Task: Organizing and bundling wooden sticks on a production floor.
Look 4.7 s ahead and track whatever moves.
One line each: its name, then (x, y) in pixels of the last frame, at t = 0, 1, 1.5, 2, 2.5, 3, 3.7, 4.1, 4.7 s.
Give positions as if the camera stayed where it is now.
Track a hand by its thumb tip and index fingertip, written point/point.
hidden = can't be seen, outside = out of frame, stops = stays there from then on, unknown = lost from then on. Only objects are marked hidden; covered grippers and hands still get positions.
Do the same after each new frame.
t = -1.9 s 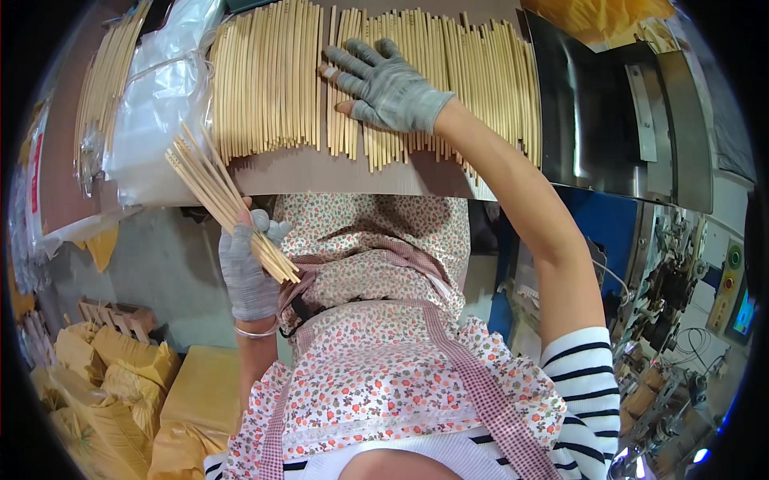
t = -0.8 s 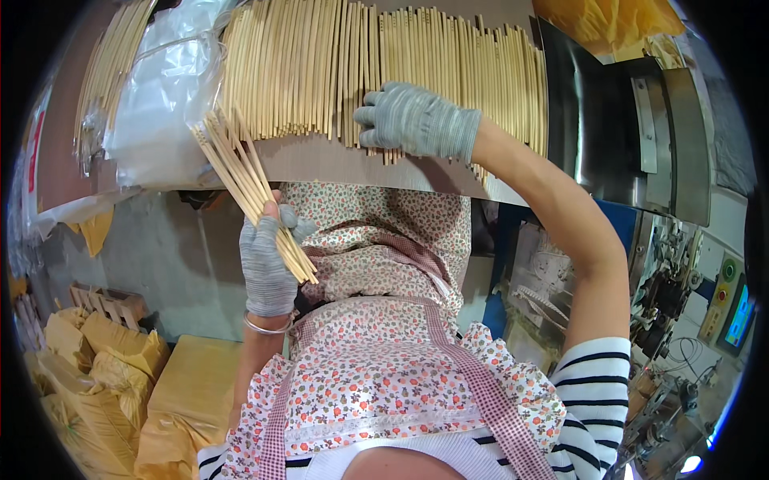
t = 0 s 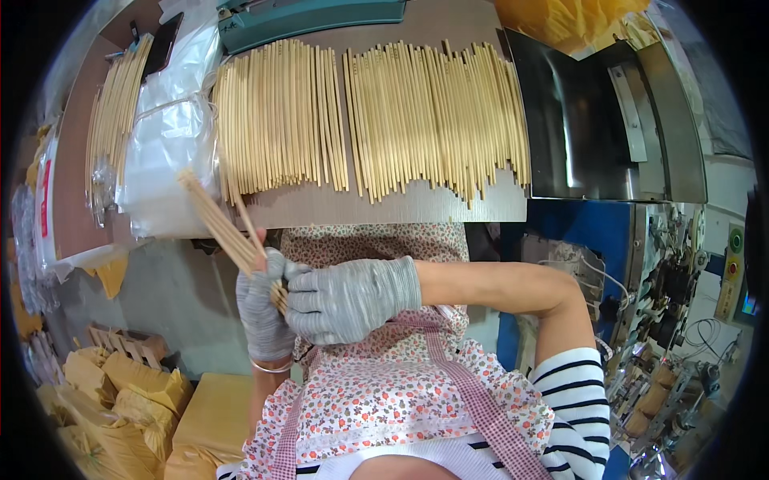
bundle of wooden sticks: (240, 246) (248, 243) (247, 244) (247, 246) (248, 246) (249, 243) (248, 244) (248, 246) (264, 244)
left hand: (260, 257)/(269, 234) (259, 248)/(267, 236) (259, 249)/(267, 236) (258, 247)/(266, 237) (260, 249)/(269, 239) (264, 245)/(274, 236) (261, 246)/(269, 236) (258, 245)/(267, 232) (278, 245)/(288, 235)
right hand: (323, 335)/(307, 322) (328, 186)/(329, 126) (343, 181)/(359, 119) (370, 170)/(385, 114) (380, 168)/(396, 112) (374, 163)/(393, 106) (325, 173)/(326, 116) (442, 117)/(452, 82) (379, 202)/(374, 179)

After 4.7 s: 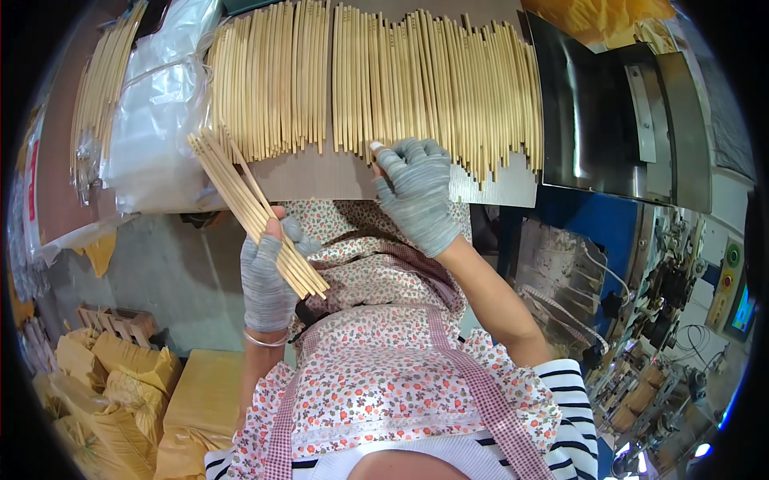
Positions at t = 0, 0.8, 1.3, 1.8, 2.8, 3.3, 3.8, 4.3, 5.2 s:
bundle of wooden sticks: (257, 220) (289, 212) (227, 220) (246, 218) (221, 233) (246, 230) (264, 221) (224, 234) (235, 227)
single wooden stick: hidden hidden hidden hidden hidden (311, 94) (347, 94) (223, 202) hidden
left hand: (272, 220)/(283, 210) (302, 217)/(317, 208) (235, 222)/(252, 207) (253, 216)/(272, 215) (242, 226)/(258, 224) (262, 220)/(283, 221) (271, 209)/(299, 198) (230, 219)/(251, 213) (254, 218)/(268, 217)
right hand: (383, 176)/(380, 151) (358, 276)/(348, 282) (358, 161)/(350, 137) (363, 210)/(352, 188) (321, 130)/(306, 114) (323, 151)/(311, 138) (359, 165)/(342, 142) (320, 274)/(283, 261) (340, 78)/(322, 68)

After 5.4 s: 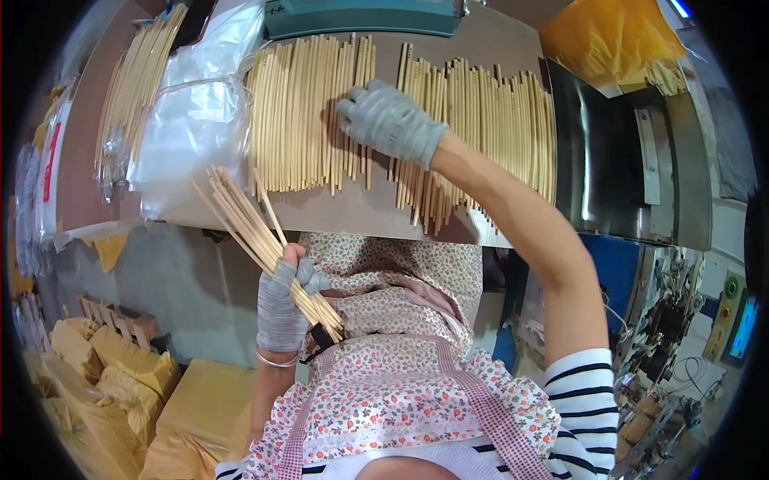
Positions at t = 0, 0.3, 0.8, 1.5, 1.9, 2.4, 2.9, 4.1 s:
bundle of wooden sticks: (273, 257) (280, 253) (293, 245) (278, 253) (278, 251) (286, 255) (269, 262) (285, 251)
single wooden stick: hidden (364, 110) (315, 230) hidden hidden hidden hidden hidden
left hand: (289, 249)/(302, 250) (297, 248)/(310, 251) (304, 240)/(323, 231) (289, 245)/(302, 240) (285, 240)/(300, 239) (291, 244)/(304, 239) (279, 255)/(288, 246) (299, 244)/(309, 239)
right hand: (358, 121)/(355, 114) (351, 140)/(358, 134) (350, 296)/(337, 287) (360, 179)/(358, 128) (446, 199)/(454, 154) (436, 210)/(438, 188) (327, 189)/(327, 134) (376, 155)/(398, 150)

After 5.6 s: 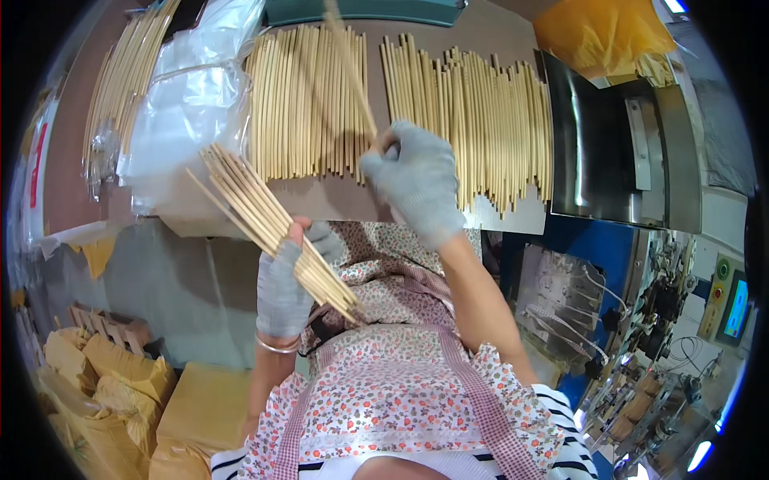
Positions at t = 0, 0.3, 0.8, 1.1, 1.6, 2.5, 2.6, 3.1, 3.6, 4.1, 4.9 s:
bundle of wooden sticks: (281, 236) (270, 228) (268, 230) (268, 236) (274, 246) (252, 259) (256, 256) (264, 260) (269, 259) (269, 254) (247, 271)
row of loose wooden sticks: (399, 110) (399, 110) (399, 110) (399, 110) (399, 110) (397, 121) stops
single wooden stick: hidden hidden hidden hidden hidden hidden hidden hidden (367, 129) (295, 230) hidden
left hand: (298, 226)/(313, 220) (280, 213)/(287, 199) (277, 226)/(284, 212) (272, 227)/(281, 216) (279, 246)/(286, 234) (258, 255)/(267, 245) (261, 250)/(271, 240) (272, 251)/(282, 244) (274, 250)/(284, 244) (281, 249)/(292, 241) (257, 266)/(259, 244)
right hand: (373, 155)/(390, 160) (321, 232)/(325, 224) (349, 139)/(362, 137) (335, 152)/(350, 154) (313, 299)/(328, 282) (352, 115)/(333, 87) (359, 123)/(341, 91) (381, 155)/(364, 154) (372, 163)/(362, 155) (331, 314)/(322, 298) (362, 144)/(351, 98)

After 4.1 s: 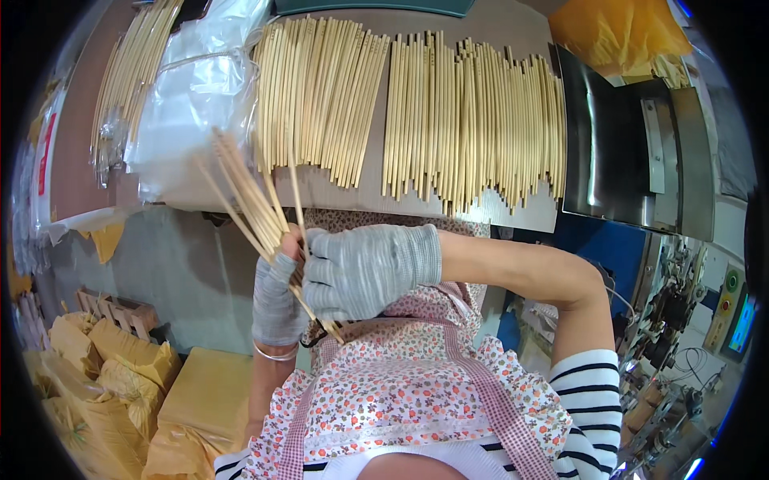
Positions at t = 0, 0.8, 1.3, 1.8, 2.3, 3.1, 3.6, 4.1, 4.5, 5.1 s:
bundle of wooden sticks: (274, 242) (251, 259) (255, 256) (266, 251) (272, 251) (242, 277) (250, 271) (256, 269) (258, 269) (268, 265)
single wooden stick: hidden hidden hidden hidden hidden hidden hidden hidden (342, 109) (302, 238)
left hand: (286, 238)/(298, 230) (261, 254)/(265, 232) (267, 252)/(269, 232) (277, 244)/(279, 225) (282, 245)/(285, 226) (275, 282)/(265, 252) (272, 272)/(269, 251) (273, 268)/(272, 249) (276, 267)/(274, 248) (282, 263)/(287, 247)
right hand: (334, 305)/(326, 288) (373, 133)/(362, 87) (360, 105)/(348, 66) (398, 125)/(386, 120) (395, 138)/(389, 126) (354, 148)/(332, 126) (335, 109)/(316, 78) (370, 125)/(348, 116) (363, 136)/(347, 136) (346, 282)/(323, 272)

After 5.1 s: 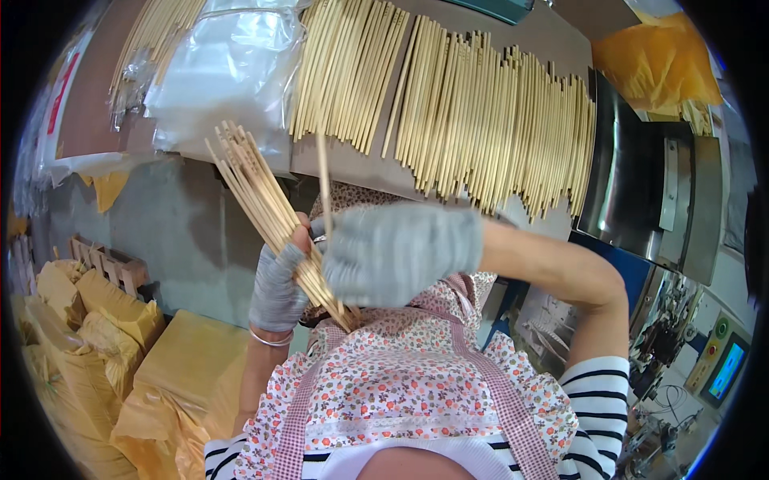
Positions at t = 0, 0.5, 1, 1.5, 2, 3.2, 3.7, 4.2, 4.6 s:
bundle of wooden sticks: (285, 233) (257, 233) (271, 231) (274, 232) (271, 233) (268, 233) (269, 237) (270, 236) (276, 242)
few wooden sticks: hidden hidden hidden hidden hidden hidden hidden (348, 75) (333, 148)
left hand: (301, 232)/(307, 217) (275, 237)/(276, 212) (288, 231)/(293, 213) stops
right hand: (365, 262)/(344, 248) (349, 71)/(345, 26) (391, 95)/(390, 50) (416, 106)/(410, 62) (373, 104)/(361, 64) (382, 82)/(370, 72) (355, 70)/(353, 56) (347, 79)/(334, 75) (337, 145)/(332, 122)

